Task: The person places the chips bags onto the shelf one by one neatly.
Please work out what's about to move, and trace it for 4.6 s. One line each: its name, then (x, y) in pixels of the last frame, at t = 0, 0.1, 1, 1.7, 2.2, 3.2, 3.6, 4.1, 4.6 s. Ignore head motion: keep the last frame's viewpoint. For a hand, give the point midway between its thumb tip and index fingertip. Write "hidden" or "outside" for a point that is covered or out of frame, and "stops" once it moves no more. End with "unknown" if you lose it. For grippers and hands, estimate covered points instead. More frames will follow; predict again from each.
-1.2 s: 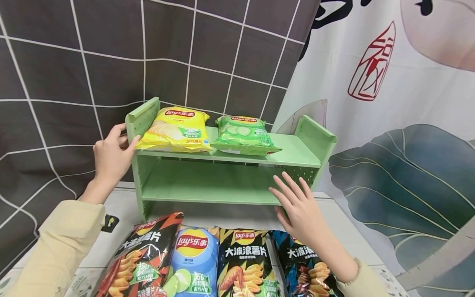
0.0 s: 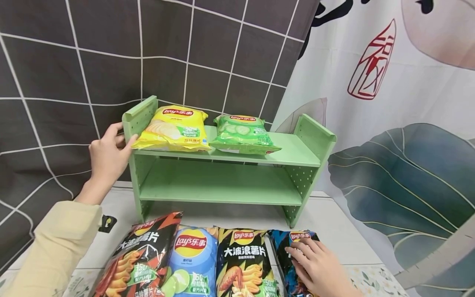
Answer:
black and blue Lay's wavy chips bag: (301, 266) (301, 266) (301, 266) (304, 267) (304, 266) (307, 263) (308, 262) (310, 259) (321, 250)
right hand: (292, 258) (291, 261) (306, 290) outside (308, 296) (311, 292) (312, 287) (316, 287) (326, 276)

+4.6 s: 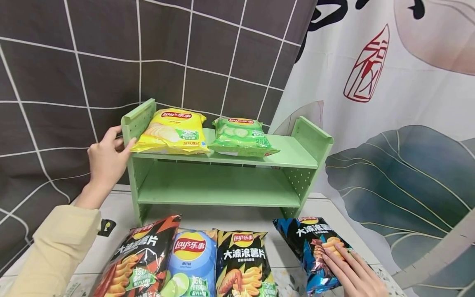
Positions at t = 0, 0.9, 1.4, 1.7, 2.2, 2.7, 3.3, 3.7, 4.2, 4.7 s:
black and blue Lay's wavy chips bag: (320, 251) (329, 229) (335, 205) (333, 182) (320, 157) (308, 139) (297, 135) (292, 133) (289, 133) (288, 135)
right hand: (325, 276) (349, 258) (362, 235) (366, 207) (353, 175) (338, 149) (324, 142) (319, 138) (315, 136) (312, 138)

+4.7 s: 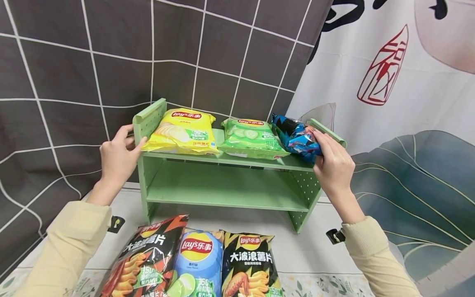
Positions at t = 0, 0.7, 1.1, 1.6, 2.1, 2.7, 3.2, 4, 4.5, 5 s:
right hand: (325, 141) (321, 143) (319, 142) (314, 146) (310, 150) (307, 153) (310, 155) (293, 185) (275, 217) (260, 247)

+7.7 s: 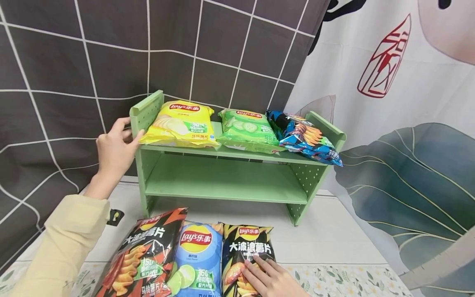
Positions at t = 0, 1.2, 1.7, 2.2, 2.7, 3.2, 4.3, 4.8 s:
black and yellow Lay's wavy chips bag: (250, 263) (256, 265) (258, 262) (255, 256) (243, 243) (235, 226) (206, 203) (202, 198)
right hand: (246, 288) (267, 277) (269, 277) (268, 271) (261, 256) (252, 234) (217, 208) (212, 206)

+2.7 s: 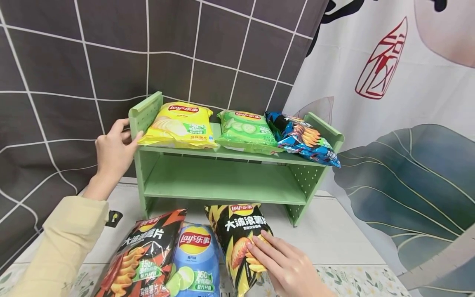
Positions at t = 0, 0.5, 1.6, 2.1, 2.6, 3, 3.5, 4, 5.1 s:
black and yellow Lay's wavy chips bag: (242, 243) (234, 226) (205, 204) (201, 199) (196, 192) (190, 186) (186, 180) (184, 179) (177, 174)
right hand: (260, 256) (251, 235) (216, 208) (211, 207) (204, 203) (196, 198) (199, 196) (197, 194) (186, 202)

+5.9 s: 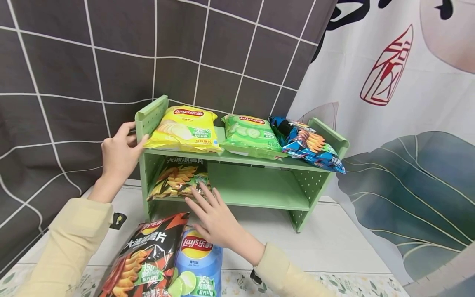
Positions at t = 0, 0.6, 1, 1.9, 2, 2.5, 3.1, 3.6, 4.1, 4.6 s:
right hand: (191, 212) (196, 230) (197, 250) (193, 289) (193, 290) (187, 294) (188, 294) (194, 292) (202, 285) (220, 266)

